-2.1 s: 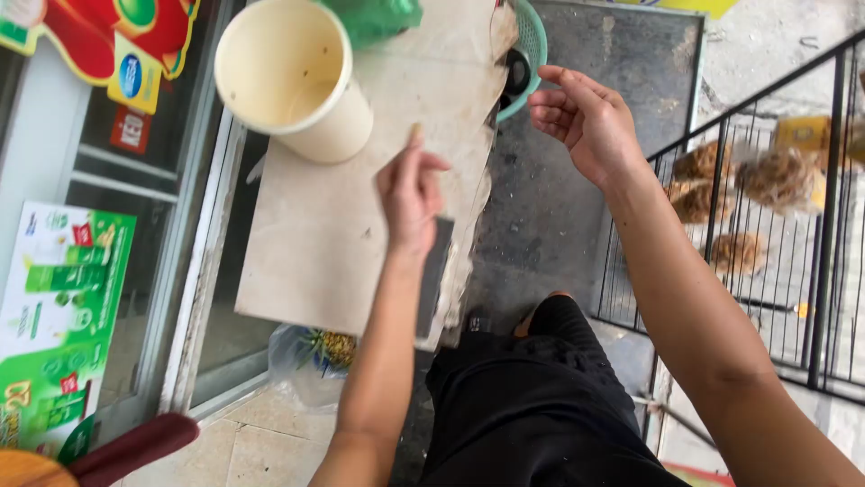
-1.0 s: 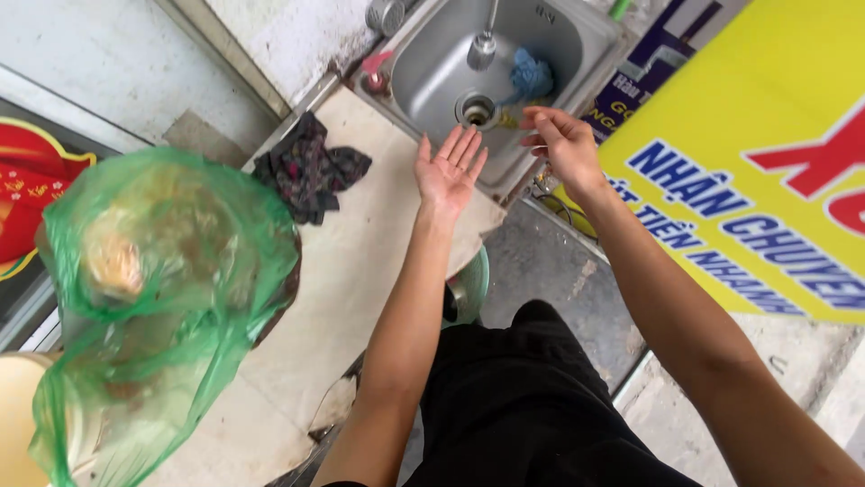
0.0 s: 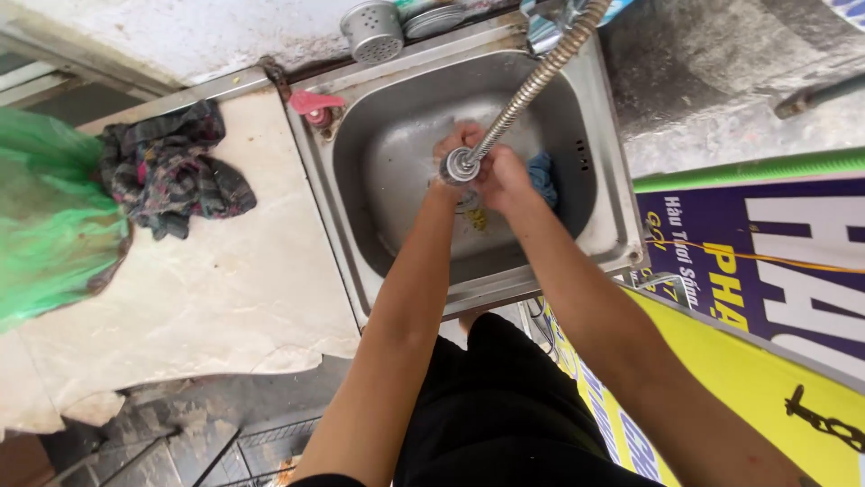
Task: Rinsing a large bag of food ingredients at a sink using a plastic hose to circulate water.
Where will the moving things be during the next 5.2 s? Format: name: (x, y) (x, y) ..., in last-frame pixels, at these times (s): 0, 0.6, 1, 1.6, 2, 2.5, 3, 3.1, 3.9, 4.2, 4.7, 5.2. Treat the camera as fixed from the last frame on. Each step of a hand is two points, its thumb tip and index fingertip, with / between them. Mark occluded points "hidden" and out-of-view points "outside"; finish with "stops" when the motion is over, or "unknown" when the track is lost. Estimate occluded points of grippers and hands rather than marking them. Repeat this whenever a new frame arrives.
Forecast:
blue cloth: (542, 177) (542, 177) (542, 177) (441, 171) (405, 169) (454, 176) (291, 64) (307, 52) (315, 79) stops
chrome faucet handle: (543, 27) (543, 27) (543, 27) (543, 27) (543, 27) (543, 27) (543, 27) (543, 27) (543, 27) (543, 27) (528, 13) (526, 48)
left hand: (456, 129)/(470, 132) (397, 158)/(418, 136) (438, 145)/(452, 138) (407, 151)/(434, 144) (390, 147)/(412, 141) (449, 151)/(456, 170) (297, 41)/(299, 82) (307, 39)/(293, 64) (442, 145)/(466, 143) (446, 139)/(463, 126) (456, 177)/(436, 174) (393, 220)/(385, 202)
right hand: (476, 141)/(469, 143) (401, 172)/(398, 150) (451, 198)/(452, 184) (442, 134)/(434, 143) (406, 153)/(412, 156) (469, 164)/(464, 169) (459, 172)/(448, 176) (459, 169)/(446, 173) (436, 149)/(440, 153) (446, 133)/(445, 133) (499, 2)/outside (504, 98)/(501, 85)

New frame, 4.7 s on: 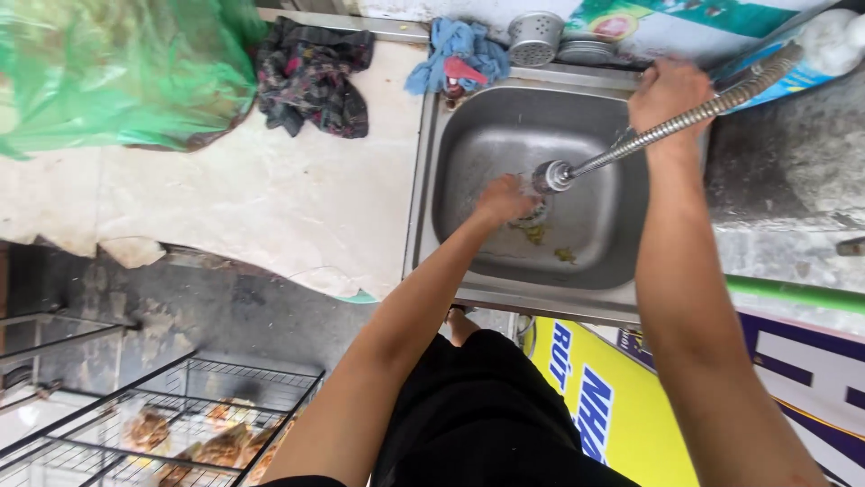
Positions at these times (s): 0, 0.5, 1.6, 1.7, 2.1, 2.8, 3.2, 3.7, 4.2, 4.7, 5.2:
green plastic bag: (122, 70) (122, 70) (6, 73) outside (72, 102) (125, 148) (162, 157) (206, 167) stops
large wrapped meat stack: (56, 1) (56, 1) (56, 1) (56, 1) outside (49, 23) (28, 41) (15, 24) (70, 26) outside (100, 163)
clear cling film: hidden hidden outside outside outside (17, 21) outside outside (45, 23) outside (66, 166)
chrome faucet handle: (672, 84) (666, 108) hidden hidden hidden hidden hidden hidden hidden hidden hidden
left hand: (537, 196)/(518, 187) (476, 206)/(474, 188) outside outside outside outside outside outside outside outside outside
right hand: (653, 65)/(656, 62) (626, 141)/(626, 130) outside outside outside (199, 107)/(198, 77) (221, 173)/(223, 141) (89, 71)/(132, 55) (122, 31)/(136, 26) outside outside/(84, 74)

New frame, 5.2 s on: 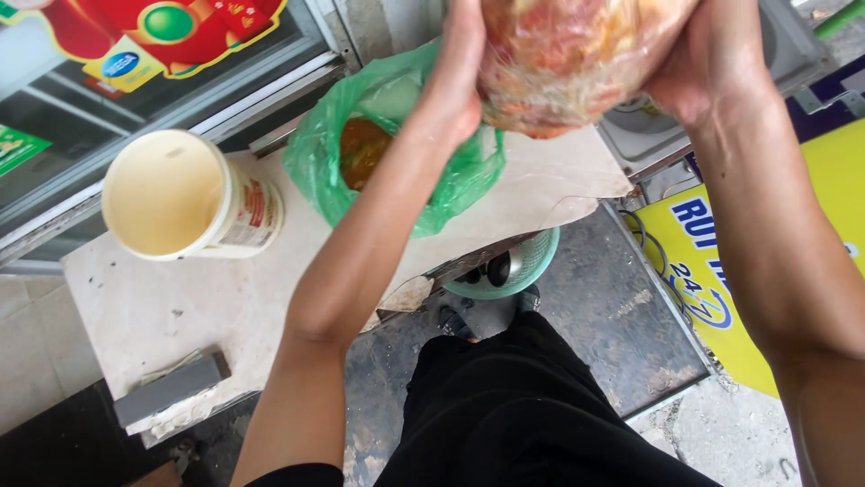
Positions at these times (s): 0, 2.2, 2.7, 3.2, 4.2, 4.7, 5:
green plastic bag: (385, 142) hidden (440, 156) (333, 274) outside (117, 324) (161, 324)
large wrapped meat stack: (574, 57) (541, 84) stops
clear cling film: (574, 57) (540, 95) stops
right hand: outside (412, 192)/(476, 85) (426, 202)/(503, 73) (345, 315)/(331, 308) outside (60, 357)/(68, 332) (73, 358)/(79, 343)

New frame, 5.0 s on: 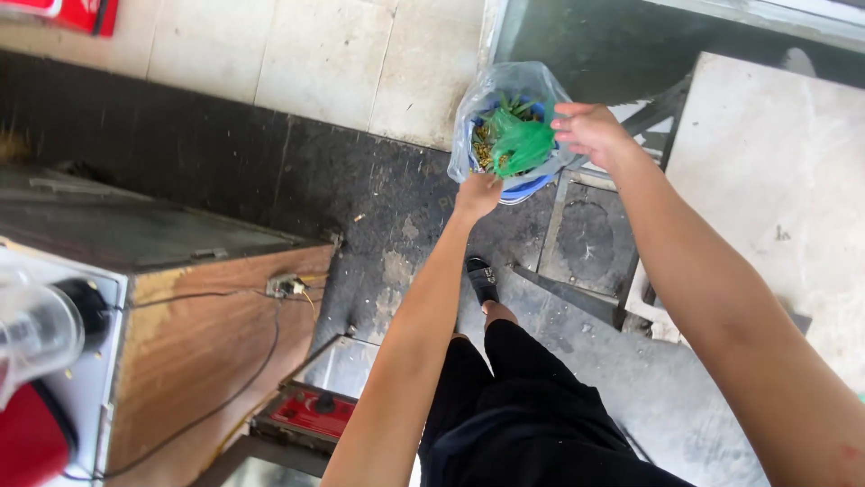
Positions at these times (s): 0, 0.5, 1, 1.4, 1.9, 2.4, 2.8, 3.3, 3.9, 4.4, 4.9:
left hand: (500, 180)/(496, 185) (702, 155)/(709, 146) outside outside outside outside outside outside outside outside outside
right hand: (562, 122)/(558, 107) outside outside outside outside outside outside outside outside outside outside

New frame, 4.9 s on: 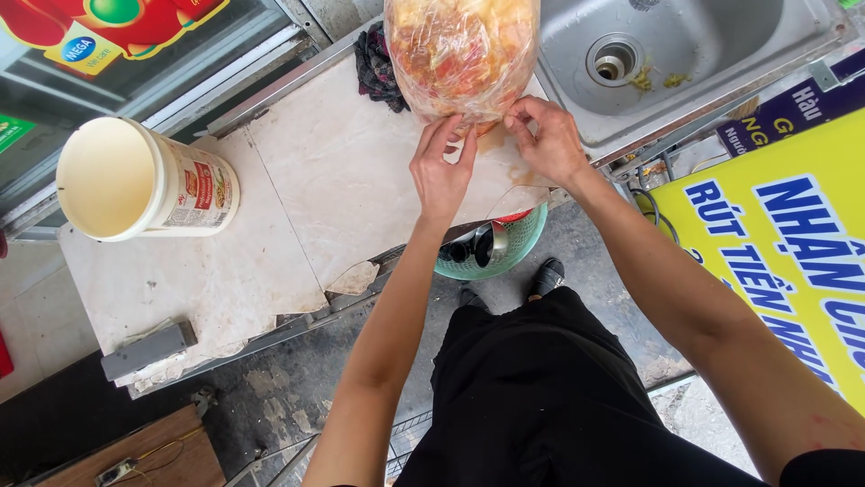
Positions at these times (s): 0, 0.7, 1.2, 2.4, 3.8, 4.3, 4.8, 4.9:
large wrapped meat stack: (461, 57) (461, 57) (461, 57) (454, 33) hidden hidden (439, 17) (439, 10)
clear cling film: (466, 84) (468, 74) (455, 94) hidden (522, 29) (531, 12) (531, 12) (537, 2)
left hand: (473, 132)/(460, 115) (476, 139)/(460, 118) (478, 157)/(472, 138) (465, 110)/outside unknown
right hand: (511, 118)/(515, 113) (503, 114)/(505, 103) (460, 133)/(481, 130) unknown

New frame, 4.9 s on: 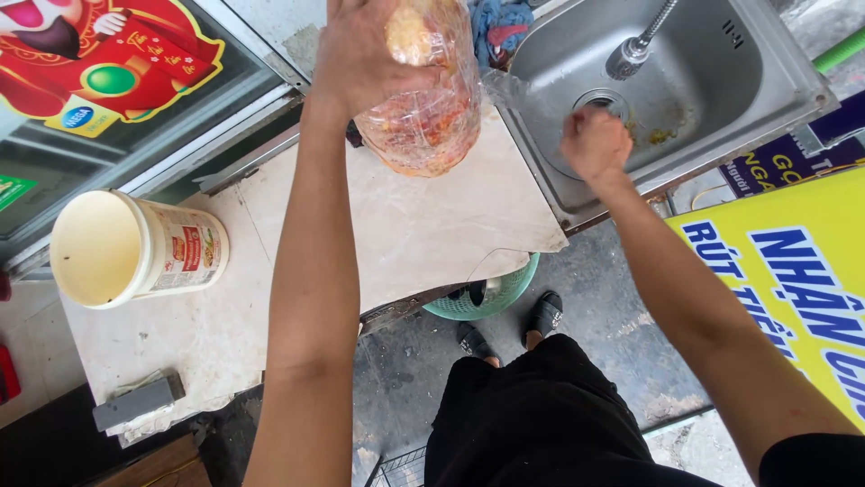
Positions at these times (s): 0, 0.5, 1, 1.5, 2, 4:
large wrapped meat stack: (420, 95) (413, 96) (414, 98) (412, 106) (427, 111) hidden
clear cling film: (514, 92) (515, 124) (472, 88) (463, 129) (466, 140) (491, 228)
left hand: (435, 83)/outside (419, 77)/outside (417, 51)/outside (413, 54)/(341, 5) (458, 41)/(373, 9) unknown
right hand: (568, 123)/(575, 112) (553, 138)/(542, 132) (496, 130)/(498, 73) (472, 138)/(474, 144) (505, 212)/(498, 218) (476, 255)/(453, 252)

